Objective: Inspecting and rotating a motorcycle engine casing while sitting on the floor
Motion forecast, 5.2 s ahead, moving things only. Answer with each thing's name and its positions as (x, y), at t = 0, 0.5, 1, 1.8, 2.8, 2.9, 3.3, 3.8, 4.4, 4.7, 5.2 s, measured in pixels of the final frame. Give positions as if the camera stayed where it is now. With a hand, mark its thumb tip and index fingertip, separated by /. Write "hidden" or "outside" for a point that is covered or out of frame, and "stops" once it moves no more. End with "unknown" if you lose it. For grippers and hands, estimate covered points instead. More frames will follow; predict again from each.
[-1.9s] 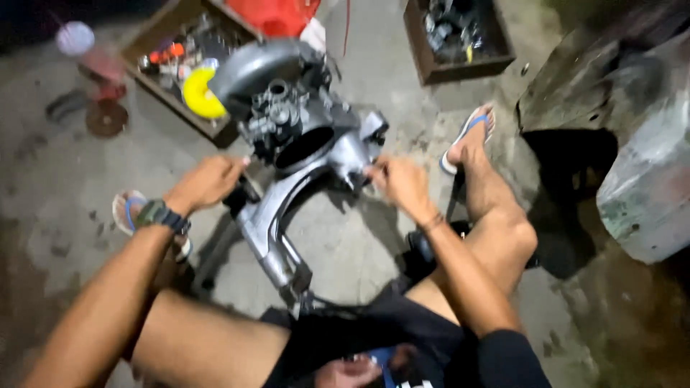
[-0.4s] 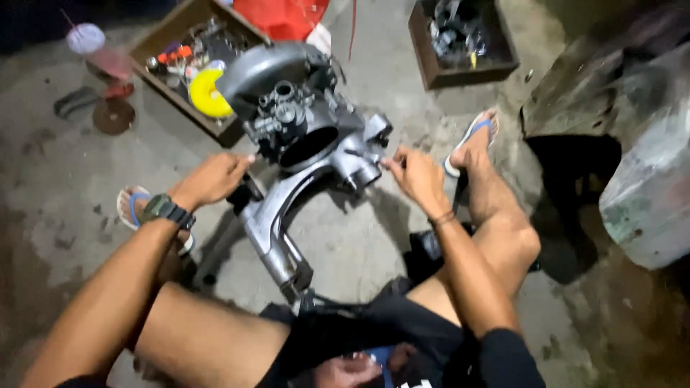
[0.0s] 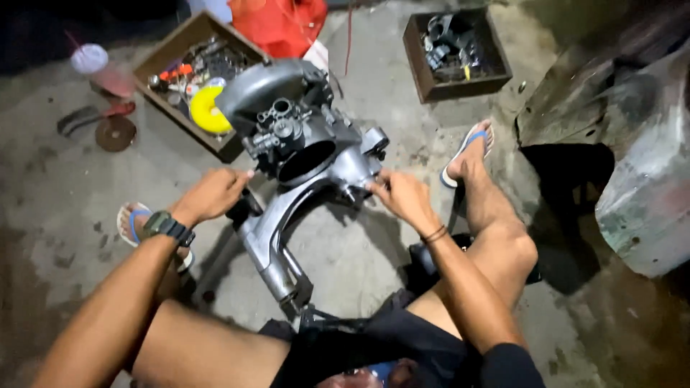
small wire brush: (361, 185) hidden hidden hidden hidden hidden hidden hidden (364, 166) stops
right hand: (370, 186)/(379, 189) (375, 181)/(381, 187) (376, 180)/(384, 185) (369, 178)/(380, 183) (373, 178)/(387, 186) (377, 171)/(383, 182) (374, 180)/(384, 186) (376, 179)/(385, 183) (378, 173)/(387, 177) (379, 165)/(386, 171) (377, 167)/(386, 173)

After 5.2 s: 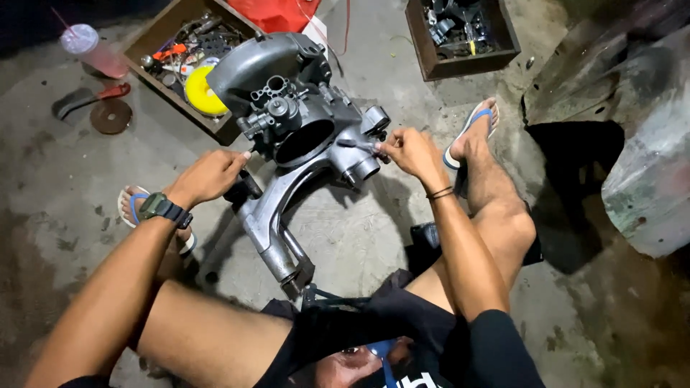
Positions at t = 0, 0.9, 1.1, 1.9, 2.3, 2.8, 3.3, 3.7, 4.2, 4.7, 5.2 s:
small wire brush: (360, 144) (359, 159) (363, 160) (496, 256) (492, 255) (491, 251) (492, 250) (480, 243) (488, 235) (490, 225) (487, 244)
left hand: (245, 149)/(231, 176) (247, 148)/(231, 176) (247, 148)/(232, 175) (251, 149)/(222, 170) (250, 149)/(221, 170) (250, 151)/(220, 174) (249, 152)/(222, 173) (248, 151)/(219, 173) (248, 153)/(217, 179) (252, 153)/(224, 174) (249, 151)/(220, 173)
right hand: (378, 148)/(386, 154) (377, 160)/(386, 163) (380, 160)/(392, 164) (467, 272)/(482, 270) (470, 268)/(479, 267) (468, 262)/(481, 266) (462, 259)/(481, 263) (461, 255)/(471, 263) (466, 240)/(478, 250) (465, 228)/(481, 243) (458, 261)/(477, 263)

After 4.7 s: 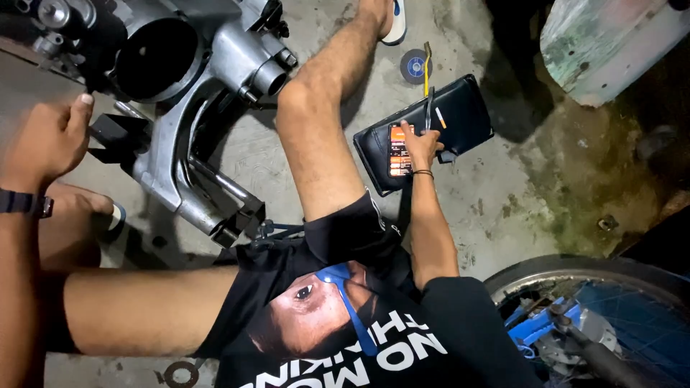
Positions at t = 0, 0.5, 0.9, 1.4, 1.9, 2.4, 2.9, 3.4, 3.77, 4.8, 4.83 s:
small wire brush: (429, 112) (428, 134) (420, 154) (420, 154) (426, 119) (422, 112) (429, 106) (425, 99) (253, 69) (216, 49) (217, 51)
smartphone with lit screen: (401, 149) (401, 149) (402, 148) (406, 148) (396, 109) stops
black padded leather case: (424, 134) (424, 134) (424, 134) (424, 134) (421, 112) stops
right hand: (402, 123)/(423, 134) (402, 160)/(422, 157) (384, 173)/(418, 163) (387, 170)/(415, 168) (374, 129)/(404, 130) (386, 128)/(410, 126) (396, 129)/(417, 121) (407, 119)/(415, 113) (290, 104)/(280, 77) (249, 77)/(235, 49) (250, 78)/(237, 50)

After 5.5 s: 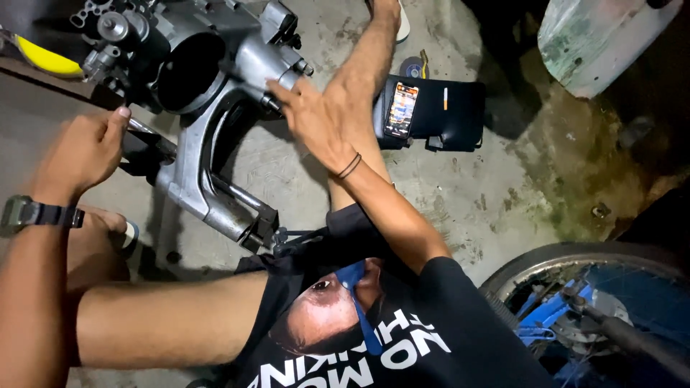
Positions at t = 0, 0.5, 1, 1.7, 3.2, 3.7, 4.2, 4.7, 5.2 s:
small wire brush: (257, 86) (271, 46) (262, 73) (455, 96) (423, 98) (413, 105) (414, 103) (427, 93) (421, 91)
right hand: (288, 101)/(270, 76) (299, 81)/(292, 57) (292, 93)/(282, 72) (423, 120)/(438, 114) (417, 111)/(421, 103) (419, 117)/(409, 110) (423, 120)/(407, 113) (408, 121)/(421, 107) (410, 109)/(416, 112)

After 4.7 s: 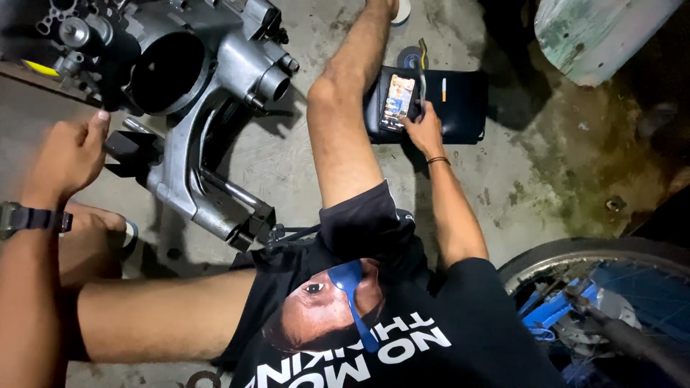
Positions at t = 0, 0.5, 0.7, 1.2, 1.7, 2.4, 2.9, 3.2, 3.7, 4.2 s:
small wire brush: (422, 88) (417, 87) (419, 86) (413, 88) (413, 86) (335, 82) (248, 77) (247, 92) (263, 79) (257, 85)
left hand: (105, 113)/(80, 150) (106, 114)/(77, 150) (104, 114)/(80, 151) (104, 113)/(79, 153) (105, 113)/(83, 152) (105, 116)/(101, 143) (94, 117)/(101, 141) (85, 139)/(91, 147) (72, 155)/(78, 176) (84, 133)/(98, 143)
right hand: (402, 118)/(416, 103) (405, 105)/(412, 108) (399, 112)/(413, 107) (390, 131)/(414, 109) (392, 129)/(415, 108) (333, 65)/(324, 54) (278, 100)/(261, 86) (286, 104)/(273, 90) (302, 97)/(275, 77) (290, 101)/(270, 86)

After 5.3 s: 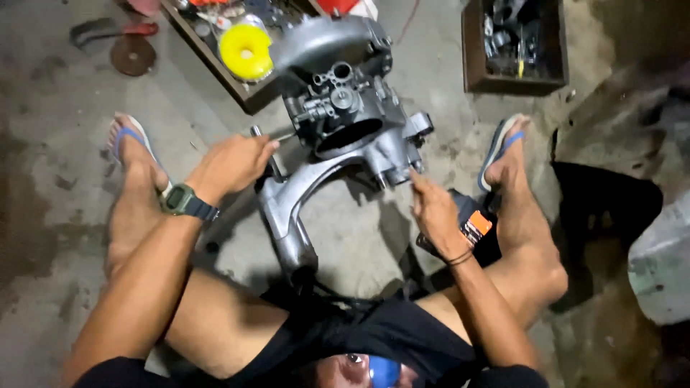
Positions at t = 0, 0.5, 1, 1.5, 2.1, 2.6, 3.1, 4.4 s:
small wire brush: (403, 158) (405, 161) (392, 169) (389, 172) (393, 169) (400, 170) (408, 154) (404, 160)
left hand: (274, 142)/(264, 153) (275, 145)/(265, 156) (274, 145)/(266, 155) (275, 146)/(265, 156) (245, 144)/(238, 156) (241, 155)/(235, 163) (231, 157)/(227, 161) (321, 161)/(290, 136)

